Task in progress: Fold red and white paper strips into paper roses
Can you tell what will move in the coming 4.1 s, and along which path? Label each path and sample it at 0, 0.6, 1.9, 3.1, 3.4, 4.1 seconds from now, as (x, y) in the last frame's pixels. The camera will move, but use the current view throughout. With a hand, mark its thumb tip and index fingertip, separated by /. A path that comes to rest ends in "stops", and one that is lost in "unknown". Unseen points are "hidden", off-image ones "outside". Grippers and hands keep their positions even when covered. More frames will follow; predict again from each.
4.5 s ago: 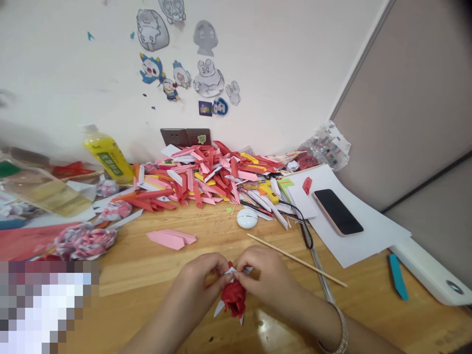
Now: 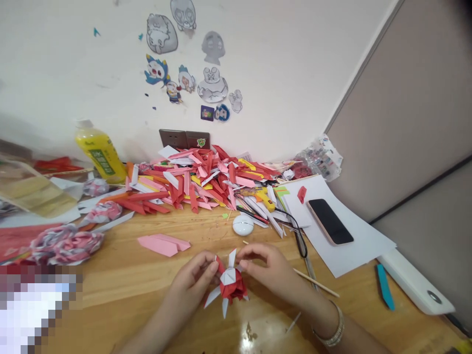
red and white paper rose: (231, 281) (232, 297) (230, 310) (231, 307) stops
left hand: (224, 260)/(221, 275) (230, 286)/(231, 286) (232, 285)/(222, 293) (224, 287)/(223, 300) (230, 285)/(225, 294) (232, 279)/(219, 282)
right hand: (241, 263)/(236, 261) (229, 280)/(233, 285) (225, 293)/(233, 288) (232, 290)/(229, 293) (232, 289)/(229, 291) (230, 288)/(222, 293)

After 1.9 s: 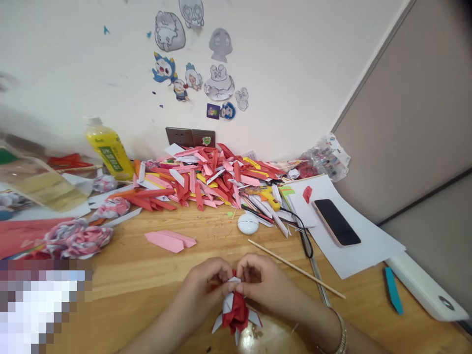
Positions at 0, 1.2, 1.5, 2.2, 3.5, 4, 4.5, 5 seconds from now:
red and white paper rose: (235, 307) (237, 304) (239, 305) (237, 302) (239, 282) (240, 282) (239, 282) (237, 295)
left hand: (237, 282)/(228, 290) (229, 284)/(228, 297) (236, 282)/(231, 291) (238, 276)/(224, 279) (235, 266)/(226, 272) (233, 274)/(237, 267) (229, 275)/(236, 272) (234, 278)/(233, 288)
right hand: (231, 289)/(239, 285) (237, 287)/(234, 290) (237, 285)/(235, 288) (236, 285)/(227, 289) (238, 269)/(239, 264) (243, 265)/(242, 262) (237, 272)/(237, 275) (234, 281)/(244, 288)

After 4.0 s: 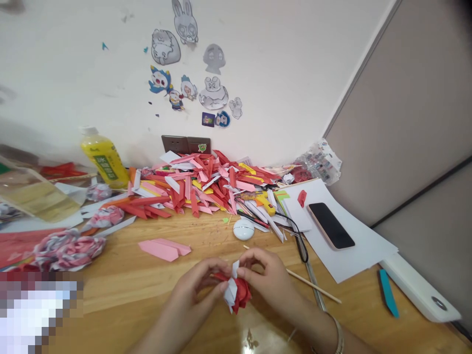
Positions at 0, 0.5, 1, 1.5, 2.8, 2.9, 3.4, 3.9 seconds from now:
red and white paper rose: (235, 290) (233, 290) (232, 304) (232, 316) (230, 317) (230, 317) (228, 317) (224, 312)
left hand: (228, 282)/(232, 274) (224, 283)/(230, 280) (228, 286)/(227, 297) (232, 297)/(225, 300) (224, 297)/(218, 309) (225, 298)/(218, 308) (230, 285)/(218, 291) (229, 278)/(215, 287)
right hand: (238, 272)/(238, 270) (231, 280)/(232, 282) (228, 289)/(239, 296) (226, 304)/(234, 292) (229, 299)/(232, 300) (230, 299)/(233, 300) (226, 293)/(222, 307) (230, 294)/(217, 307)

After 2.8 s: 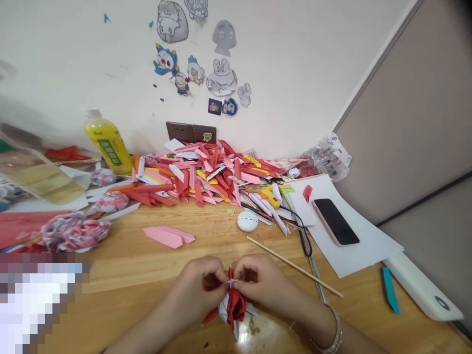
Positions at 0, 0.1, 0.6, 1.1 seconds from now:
left hand: (227, 285)/(221, 296) (228, 285)/(221, 295) (234, 274)/(221, 279) (232, 267)/(218, 275)
right hand: (231, 286)/(234, 288) (232, 286)/(235, 288) (229, 281)/(226, 294) (234, 282)/(220, 294)

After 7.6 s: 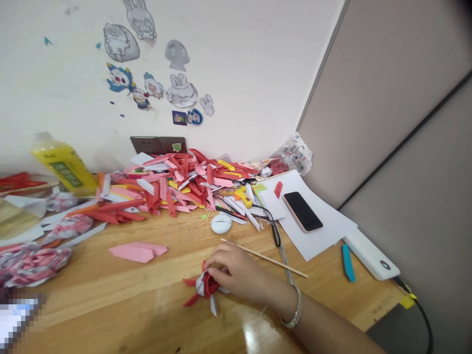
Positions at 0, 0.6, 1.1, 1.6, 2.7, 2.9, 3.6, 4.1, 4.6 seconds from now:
red and white paper rose: (207, 284) (208, 283) (211, 282) (206, 286) (205, 275) (209, 272) (214, 265) (215, 276) (213, 284)
right hand: (209, 270)/(203, 275) (209, 268)/(203, 276) (213, 261)/(210, 266) (218, 271)/(212, 269) (214, 255)/(211, 249) (212, 256)/(210, 247) (218, 251)/(218, 248) (214, 260)/(219, 256) (210, 263)/(213, 264)

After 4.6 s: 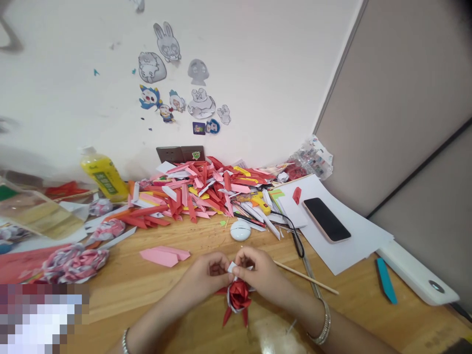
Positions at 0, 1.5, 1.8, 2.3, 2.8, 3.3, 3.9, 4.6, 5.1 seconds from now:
red and white paper rose: (237, 292) (239, 295) (237, 293) (235, 294) (231, 287) (231, 287) (227, 283) (238, 270) (238, 270)
left hand: (239, 274)/(231, 277) (233, 279)/(234, 287) (231, 277)/(231, 285) (231, 268)/(228, 270) (232, 262)/(227, 269) (228, 260)/(228, 270) (223, 256)/(225, 268) (230, 253)/(229, 258) (236, 266)/(239, 257)
right hand: (233, 270)/(237, 272) (236, 278)/(239, 280) (235, 277)/(234, 277) (234, 273)/(230, 275) (233, 274)/(224, 275) (234, 276)/(220, 281) (230, 272)/(220, 277) (243, 250)/(242, 244) (239, 258)/(236, 261)

